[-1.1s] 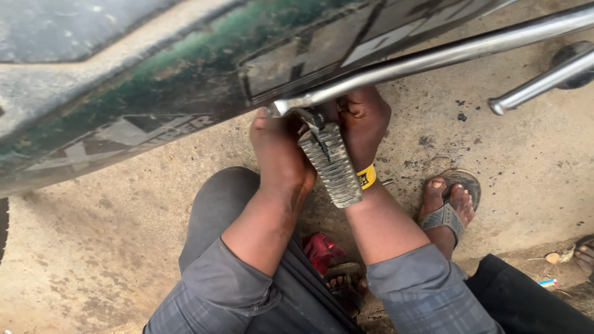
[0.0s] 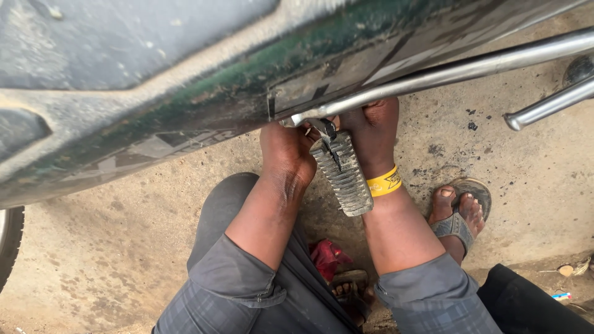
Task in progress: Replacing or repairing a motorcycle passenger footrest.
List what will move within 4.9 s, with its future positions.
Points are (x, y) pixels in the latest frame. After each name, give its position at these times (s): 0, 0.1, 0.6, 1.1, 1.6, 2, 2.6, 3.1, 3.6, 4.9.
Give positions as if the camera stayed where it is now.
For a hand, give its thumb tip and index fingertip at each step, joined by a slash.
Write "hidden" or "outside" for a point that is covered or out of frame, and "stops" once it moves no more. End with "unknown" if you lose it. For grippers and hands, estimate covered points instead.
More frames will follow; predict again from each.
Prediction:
left hand: (289, 116)/(296, 101) (289, 117)/(297, 101) (288, 113)/(296, 103) (290, 111)/(298, 102) (288, 103)/(296, 99) (287, 102)/(295, 100) (294, 107)/(294, 108) (299, 109)/(300, 113) stops
right hand: (337, 93)/(336, 99) (341, 95)/(340, 97) (337, 91)/(331, 87) (347, 83)/(341, 90) (354, 80)/(342, 82) (342, 90)/(340, 97) (343, 85)/(340, 94) (346, 98)/(345, 101) (352, 95)/(347, 103) (358, 89)/(342, 101)

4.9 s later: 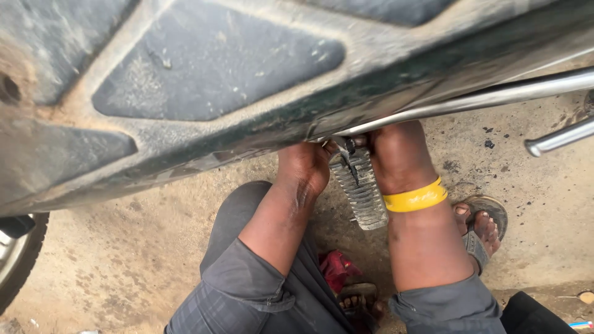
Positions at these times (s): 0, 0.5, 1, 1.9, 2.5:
metal T-handle socket wrench: hidden hidden hidden (381, 187) (352, 212)
left hand: (311, 115)/(314, 115) (310, 119)/(311, 116) (290, 116)/(303, 110) (365, 150)/(371, 141) (324, 151)/(357, 131)
right hand: (380, 95)/(362, 108) (367, 108)/(367, 107) (382, 170)/(383, 164) (387, 220)/(400, 204) (341, 297)/(379, 249)

